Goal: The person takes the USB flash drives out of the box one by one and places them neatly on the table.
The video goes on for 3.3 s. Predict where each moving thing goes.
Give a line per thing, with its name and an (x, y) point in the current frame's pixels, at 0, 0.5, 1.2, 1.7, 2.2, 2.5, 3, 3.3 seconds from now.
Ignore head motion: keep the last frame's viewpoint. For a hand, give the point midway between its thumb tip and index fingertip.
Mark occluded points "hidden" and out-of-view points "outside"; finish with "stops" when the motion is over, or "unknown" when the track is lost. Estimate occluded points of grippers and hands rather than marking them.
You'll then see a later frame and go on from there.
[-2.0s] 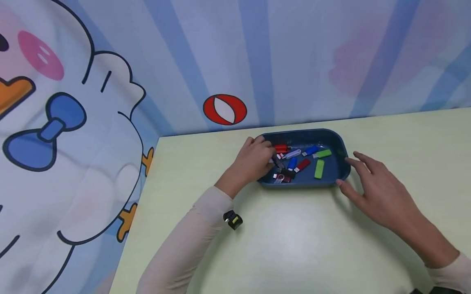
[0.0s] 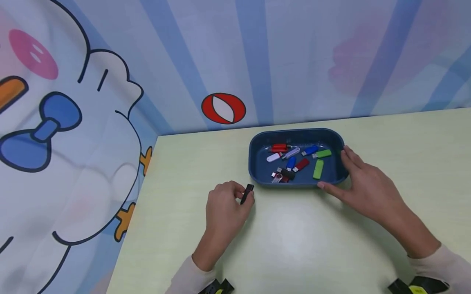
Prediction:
slim black USB drive: (247, 194) (256, 202) (257, 204) stops
left hand: (248, 189) (255, 198) (253, 200) (254, 200) (248, 191) (250, 160) (269, 152) unknown

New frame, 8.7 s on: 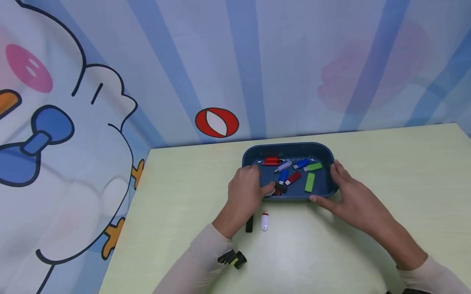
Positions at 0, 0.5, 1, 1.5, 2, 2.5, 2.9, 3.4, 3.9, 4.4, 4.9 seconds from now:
red and silver swivel USB drive: (276, 192) hidden hidden hidden hidden (267, 182) (274, 199) (279, 225) hidden hidden hidden
left hand: (265, 184) (272, 187) (273, 183) (272, 183) (269, 180) (268, 177) (276, 197) (277, 221) stops

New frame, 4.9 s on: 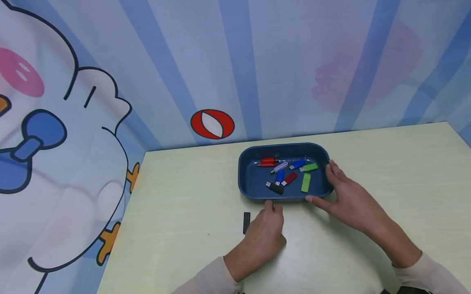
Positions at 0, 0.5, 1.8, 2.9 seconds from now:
left hand: (275, 219) (276, 219) (274, 198) (272, 183)

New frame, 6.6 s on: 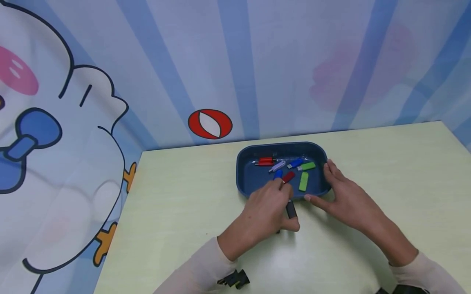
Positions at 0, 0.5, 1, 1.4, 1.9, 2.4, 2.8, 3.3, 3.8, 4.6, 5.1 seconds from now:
black USB drive with silver plug: (291, 209) (292, 215) (294, 221) (291, 222) (290, 225) stops
left hand: (289, 204) (291, 209) (291, 215) (288, 216) (287, 220) (286, 220) (285, 221) (284, 222) (284, 222) (289, 217) (292, 202)

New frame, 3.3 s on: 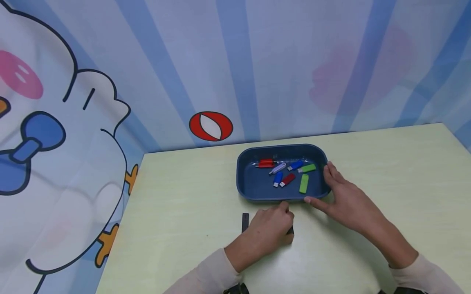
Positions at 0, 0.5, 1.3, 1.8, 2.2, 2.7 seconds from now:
left hand: (285, 224) (285, 224) (289, 219) (292, 204) (285, 187) (279, 179)

